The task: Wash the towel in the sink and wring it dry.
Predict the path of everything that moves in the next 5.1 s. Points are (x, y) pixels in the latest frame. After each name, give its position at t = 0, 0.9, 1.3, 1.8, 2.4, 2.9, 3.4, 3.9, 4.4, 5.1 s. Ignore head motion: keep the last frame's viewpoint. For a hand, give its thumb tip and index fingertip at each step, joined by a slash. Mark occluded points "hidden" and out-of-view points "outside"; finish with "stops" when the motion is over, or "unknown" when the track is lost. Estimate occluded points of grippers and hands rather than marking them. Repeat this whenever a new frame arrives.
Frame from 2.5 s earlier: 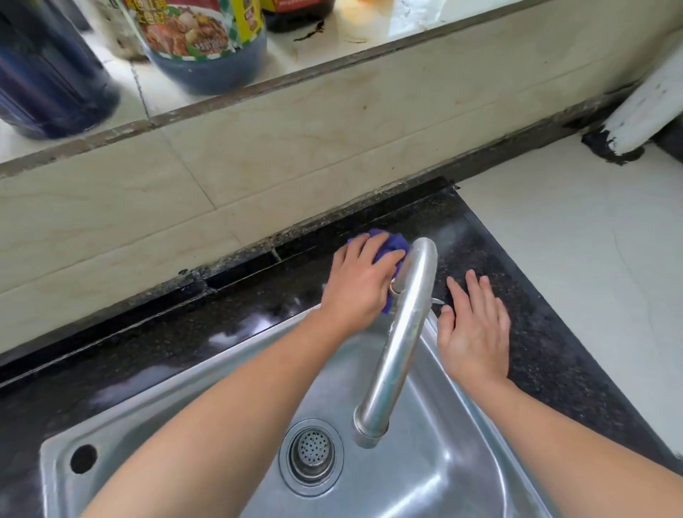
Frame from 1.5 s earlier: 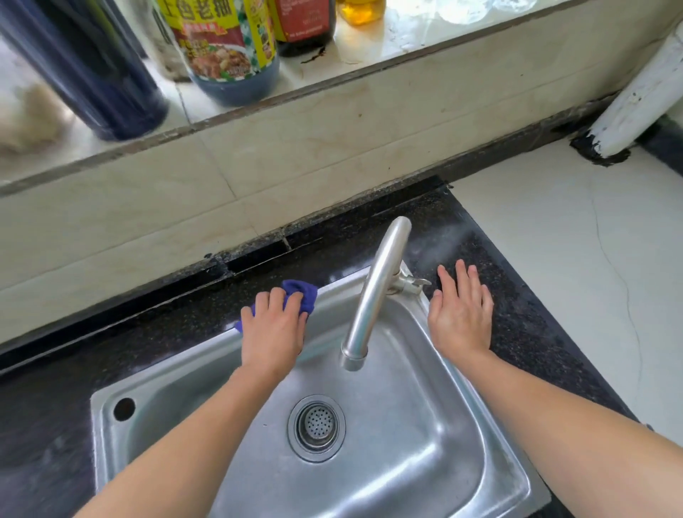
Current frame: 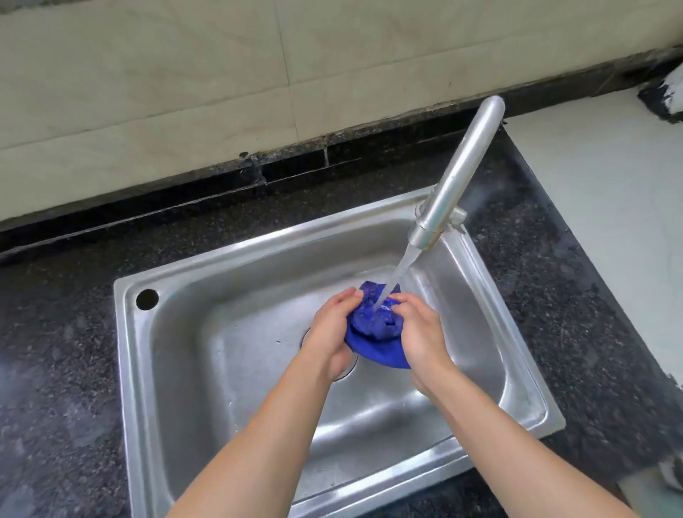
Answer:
blue towel: (377, 326) (380, 313) (381, 310) (374, 309) (357, 306) (378, 314) (359, 332) (378, 320) (362, 313) (369, 321)
left hand: (366, 290)/(367, 295) (359, 295)/(382, 299) (362, 266)/(384, 287) (354, 287)/(375, 297) (342, 283)/(358, 294) (363, 299)/(353, 281) (357, 298)/(371, 310) (367, 304)/(379, 314) (345, 310)/(346, 300) (357, 292)/(371, 302)
right hand: (392, 306)/(383, 302) (385, 260)/(390, 284) (395, 262)/(378, 288) (365, 292)/(368, 315) (358, 294)/(354, 311) (389, 284)/(382, 292) (361, 311)/(372, 337) (391, 267)/(397, 289) (386, 291)/(375, 304) (375, 287)/(362, 295)

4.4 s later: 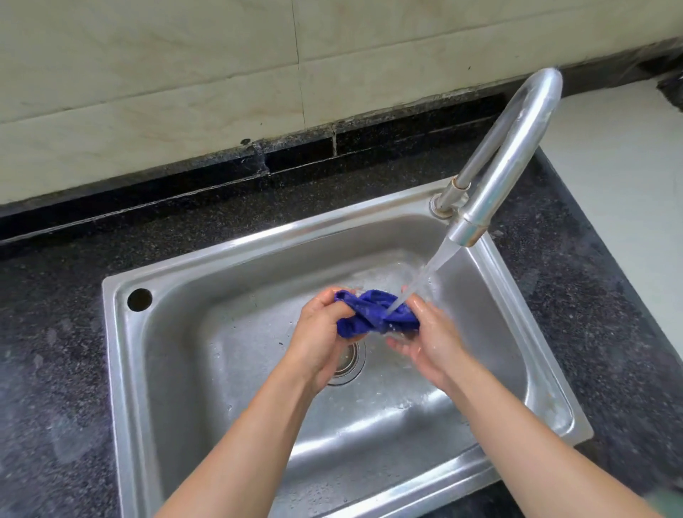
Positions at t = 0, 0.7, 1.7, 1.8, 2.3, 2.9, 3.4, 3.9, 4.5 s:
blue towel: (375, 314) (381, 323) (367, 332) (383, 340) (385, 319) (378, 337) (390, 324) (368, 317) (347, 327)
left hand: (357, 312)/(359, 300) (368, 291)/(383, 302) (356, 287)/(369, 306) (379, 294)/(393, 306) (374, 271)/(390, 287) (365, 298)/(387, 307) (375, 293)/(393, 309) (327, 300)/(337, 304) (343, 288)/(352, 299)
right hand: (400, 291)/(387, 305) (389, 286)/(374, 294) (358, 312)/(366, 334) (383, 280)/(386, 309) (389, 270)/(384, 290) (374, 294)/(381, 319) (386, 271)/(389, 295) (409, 330)/(407, 332) (345, 305)/(339, 285)

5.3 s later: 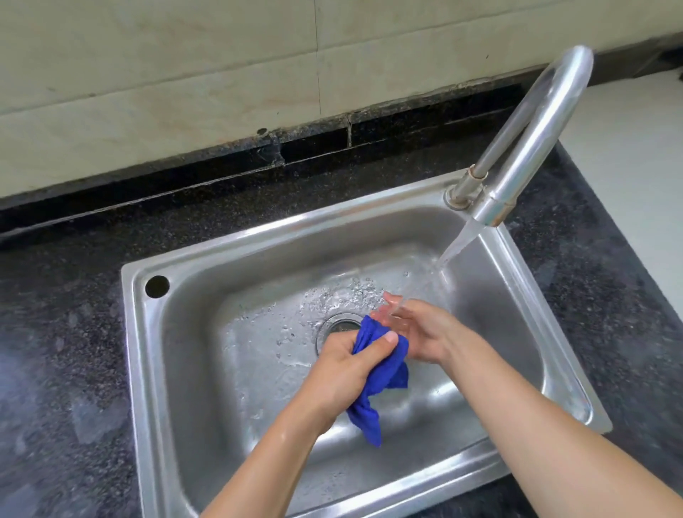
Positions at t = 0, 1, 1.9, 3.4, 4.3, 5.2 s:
blue towel: (377, 372) (372, 319) (393, 328) (400, 321) (386, 326) (405, 323)
left hand: (400, 333)/(395, 358) (365, 284)/(366, 286) (405, 302)/(411, 300) (385, 279)/(406, 297) (350, 284)/(392, 299) (387, 281)/(413, 304)
right hand: (379, 302)/(379, 309) (374, 267)/(386, 300) (406, 303)/(403, 309) (402, 273)/(414, 291) (386, 296)/(379, 302) (398, 267)/(406, 278)

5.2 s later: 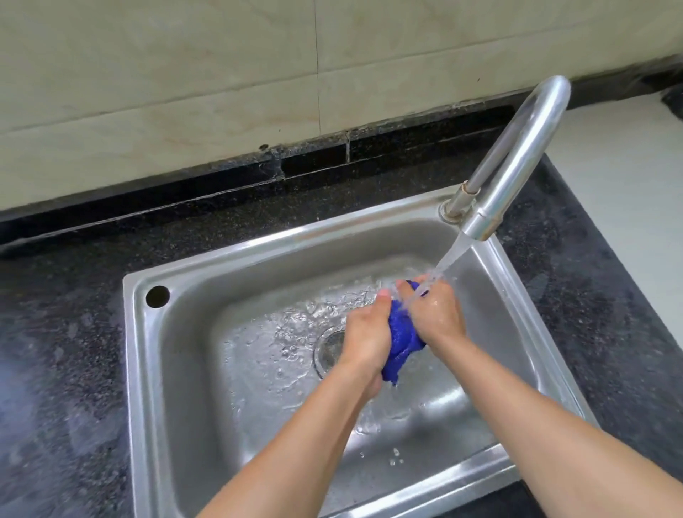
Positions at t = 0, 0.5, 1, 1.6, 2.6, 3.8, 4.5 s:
blue towel: (401, 333) (406, 313) (404, 306) (394, 331) (387, 298) (407, 313) (412, 305)
left hand: (384, 292)/(409, 315) (368, 334)/(351, 331) (386, 301)/(397, 308) (367, 299)/(387, 319) (353, 267)/(362, 279) (381, 286)/(402, 298) (359, 275)/(395, 280)
right hand: (394, 278)/(402, 289) (443, 279)/(434, 270) (402, 265)/(405, 288) (392, 280)/(390, 299) (391, 252)/(388, 262) (405, 267)/(410, 291) (416, 285)/(416, 276)

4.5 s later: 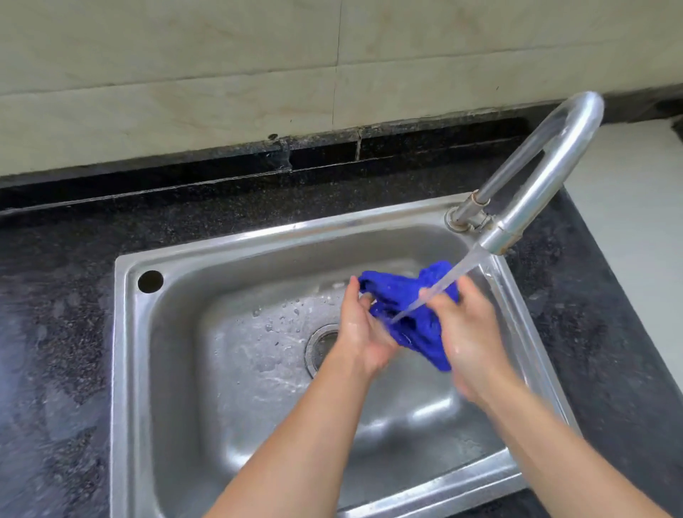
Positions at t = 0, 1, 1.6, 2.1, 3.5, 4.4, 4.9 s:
blue towel: (412, 312) (404, 318) (403, 350) (394, 312) (390, 328) (382, 330) (369, 327)
left hand: (360, 276)/(396, 285) (380, 285)/(396, 306) (366, 300)/(389, 318) (369, 286)/(388, 297) (384, 298)/(399, 307) (359, 260)/(369, 281) (350, 289)/(388, 314)
right hand: (419, 293)/(420, 283) (404, 264)/(415, 293) (390, 333)/(395, 325) (388, 275)/(394, 291) (399, 278)/(402, 306) (377, 290)/(383, 318) (366, 324)/(383, 349)

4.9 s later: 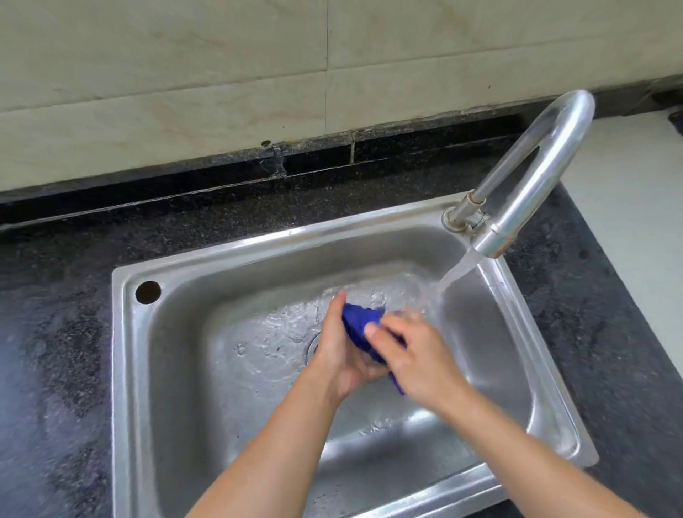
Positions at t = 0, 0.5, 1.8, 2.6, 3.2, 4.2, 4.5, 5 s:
blue towel: (368, 331) (381, 347) (370, 332) (415, 338) (398, 351) (408, 356) (387, 331) (359, 352)
left hand: (348, 292)/(387, 316) (376, 297)/(389, 316) (352, 287)/(371, 308) (365, 350)/(346, 349) (377, 318)/(397, 336) (411, 301)/(434, 333) (367, 293)/(358, 274) (362, 317)/(375, 332)
right hand: (365, 328)/(383, 353) (388, 297)/(392, 327) (370, 318)/(369, 330) (431, 280)/(438, 307) (387, 323)/(393, 334) (402, 313)/(417, 298) (400, 324)/(406, 331) (341, 386)/(349, 369)

